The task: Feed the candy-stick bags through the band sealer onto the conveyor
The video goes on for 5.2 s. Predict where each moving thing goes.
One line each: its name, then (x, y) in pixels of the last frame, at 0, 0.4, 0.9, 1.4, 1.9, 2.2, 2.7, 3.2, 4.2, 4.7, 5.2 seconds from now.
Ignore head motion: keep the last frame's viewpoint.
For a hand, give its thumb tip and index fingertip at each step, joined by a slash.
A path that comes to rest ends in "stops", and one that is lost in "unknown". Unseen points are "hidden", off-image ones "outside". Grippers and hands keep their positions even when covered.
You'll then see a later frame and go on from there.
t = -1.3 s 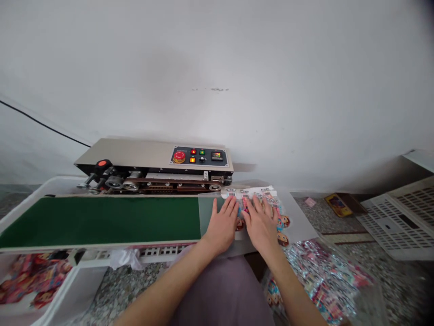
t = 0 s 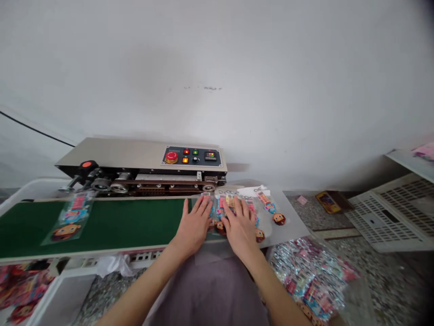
doll-print candy bag: (207, 213) (157, 216) (157, 216) (157, 216) hidden hidden hidden hidden hidden hidden hidden
doll-print candy bag: (222, 215) (217, 215) (172, 212) (172, 212) (172, 212) hidden hidden hidden hidden hidden hidden
doll-print candy bag: hidden (230, 212) (222, 216) (191, 212) (121, 215) (121, 215) hidden hidden hidden hidden hidden
doll-print candy bag: hidden hidden hidden (224, 210) (213, 214) (182, 213) (111, 217) (111, 217) hidden hidden hidden
doll-print candy bag: hidden hidden hidden hidden (229, 216) (225, 213) (217, 216) (218, 218) (153, 215) (153, 215) hidden
doll-print candy bag: hidden hidden hidden hidden hidden hidden hidden hidden (225, 214) (222, 215) (202, 213)
doll-print candy bag: hidden hidden hidden hidden hidden hidden hidden hidden (234, 216) (234, 214) (221, 213)
left hand: (209, 217)/(214, 203) (222, 221)/(227, 206) (220, 218)/(226, 204) (206, 215)/(209, 202) (218, 220)/(222, 204) (213, 215)/(216, 202) (219, 220)/(223, 204) (219, 221)/(223, 205) (225, 222)/(229, 206) (224, 222)/(228, 205) (206, 217)/(210, 203)
right hand: (225, 216)/(224, 201) (232, 215)/(231, 201) (233, 212)/(232, 198) (230, 210)/(231, 199) (227, 212)/(231, 198) (230, 212)/(233, 199) (231, 211)/(232, 198) (225, 196)/(217, 194) (232, 200)/(224, 193) (237, 205)/(232, 192) (225, 214)/(225, 200)

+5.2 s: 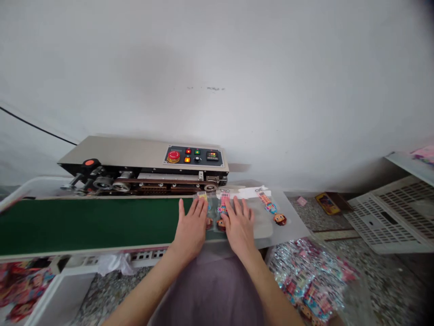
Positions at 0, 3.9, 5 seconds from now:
left hand: (207, 217)/(211, 203) (176, 307)/(180, 284) (287, 267)/(293, 254)
right hand: (226, 214)/(227, 200) (285, 317)/(278, 307) (301, 279)/(301, 265)

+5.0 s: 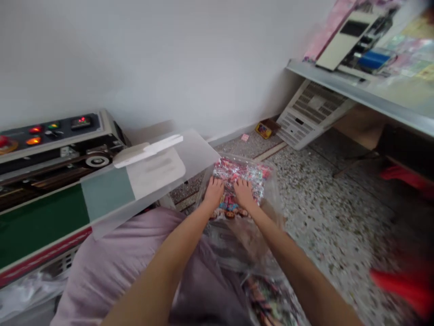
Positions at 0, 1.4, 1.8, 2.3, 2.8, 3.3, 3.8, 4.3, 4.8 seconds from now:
stack of candy bags: (229, 199) (232, 204) (227, 209) (124, 167) (128, 159) (141, 159) (123, 164) (119, 164) (112, 163)
doll-print candy bag: hidden hidden hidden hidden hidden hidden hidden (108, 187) (50, 212)
left hand: (221, 193)/(224, 182) (225, 202)/(223, 193) (217, 193)/(219, 181) (129, 167)/(136, 150) (133, 164)/(147, 154) (134, 155)/(125, 148) (125, 170)/(116, 160) (124, 187)/(125, 172) (116, 187)/(122, 170)
right hand: (234, 195)/(233, 185) (233, 196)/(226, 192) (237, 183)/(226, 181) (156, 154)/(147, 149) (157, 155)/(160, 150) (162, 147)/(154, 138) (139, 174)/(128, 162) (138, 175)/(131, 164) (134, 172)/(127, 165)

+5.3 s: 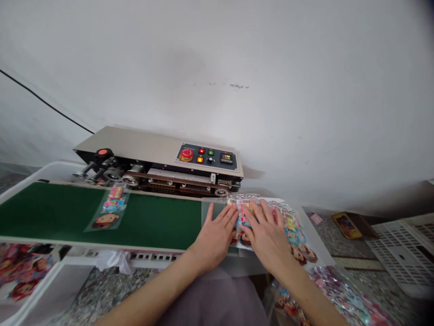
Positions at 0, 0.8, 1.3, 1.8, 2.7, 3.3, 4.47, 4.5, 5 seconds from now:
doll-print candy bag: (231, 223) (146, 212) (146, 212) hidden hidden hidden hidden hidden hidden
doll-print candy bag: hidden (221, 221) (152, 214) (152, 214) hidden hidden hidden hidden hidden
doll-print candy bag: hidden (238, 223) (229, 222) (172, 216) (172, 216) hidden hidden hidden hidden
doll-print candy bag: hidden hidden (245, 224) (243, 225) (205, 215) (119, 207) hidden hidden hidden
doll-print candy bag: hidden hidden hidden hidden (237, 221) (223, 222) (54, 201) (54, 201) hidden
doll-print candy bag: hidden hidden hidden hidden hidden hidden (235, 224) (235, 223) (195, 216)
left hand: (234, 232)/(241, 214) (226, 229)/(228, 211) (234, 237)/(239, 216) (248, 236)/(249, 214) (225, 226)/(222, 209) (217, 226)/(229, 212) (226, 231)/(240, 212) (224, 231)/(240, 212) (222, 233)/(234, 213)
right hand: (246, 224)/(243, 207) (237, 222)/(237, 205) (246, 223)/(246, 208) (250, 222)/(252, 206) (236, 225)/(236, 207) (236, 226)/(240, 208) (247, 228)/(246, 213) (247, 228)/(246, 213) (241, 226)/(240, 211)

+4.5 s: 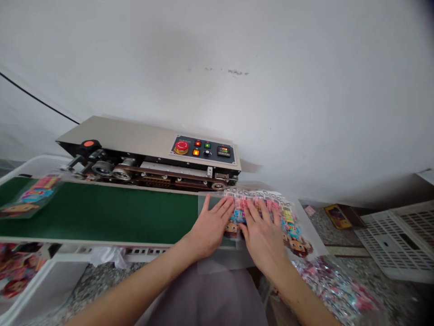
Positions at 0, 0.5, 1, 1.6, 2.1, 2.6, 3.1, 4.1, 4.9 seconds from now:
doll-print candy bag: (232, 217) (192, 211) (115, 205) (115, 205) hidden hidden hidden hidden hidden
doll-print candy bag: hidden (235, 215) (233, 216) (228, 216) (181, 210) (181, 210) (181, 210) hidden hidden
doll-print candy bag: hidden hidden hidden hidden (234, 217) (231, 217) (180, 210) (180, 210) hidden
doll-print candy bag: hidden hidden hidden hidden hidden hidden hidden (230, 218) (159, 209)
left hand: (222, 225)/(237, 206) (219, 227)/(231, 207) (230, 229)/(239, 208) (232, 227)/(234, 205) (224, 225)/(234, 207) (236, 226)/(240, 209) (219, 220)/(226, 206) (233, 227)/(239, 209) (229, 225)/(234, 209)
right hand: (244, 222)/(243, 207) (239, 220)/(238, 205) (241, 204)/(236, 198) (252, 221)/(250, 207) (241, 219)/(240, 205) (261, 216)/(255, 203) (230, 216)/(230, 199) (247, 220)/(246, 204) (242, 220)/(240, 206)

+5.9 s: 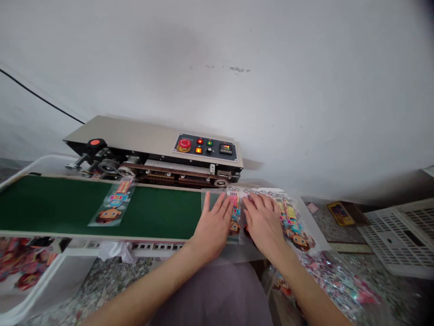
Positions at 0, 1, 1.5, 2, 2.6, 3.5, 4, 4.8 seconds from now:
doll-print candy bag: (234, 216) (231, 213) (187, 208) (187, 208) (187, 208) hidden hidden hidden
doll-print candy bag: hidden hidden (235, 214) (235, 215) (172, 206) (172, 206) hidden hidden
doll-print candy bag: hidden hidden hidden hidden (238, 216) (135, 202) (135, 202) hidden
doll-print candy bag: hidden hidden hidden hidden hidden (230, 213) (167, 207) (167, 207)
left hand: (235, 222)/(237, 205) (238, 225)/(239, 207) (228, 218)/(232, 204) (239, 221)/(243, 203) (245, 227)/(247, 208) (237, 227)/(240, 208) (238, 226)/(242, 212) (251, 230)/(248, 211)
right hand: (247, 208)/(242, 199) (259, 200)/(252, 191) (237, 206)/(237, 195) (250, 213)/(254, 199) (256, 211)/(256, 198) (249, 213)/(249, 200) (248, 212)/(250, 198) (255, 199)/(244, 190)

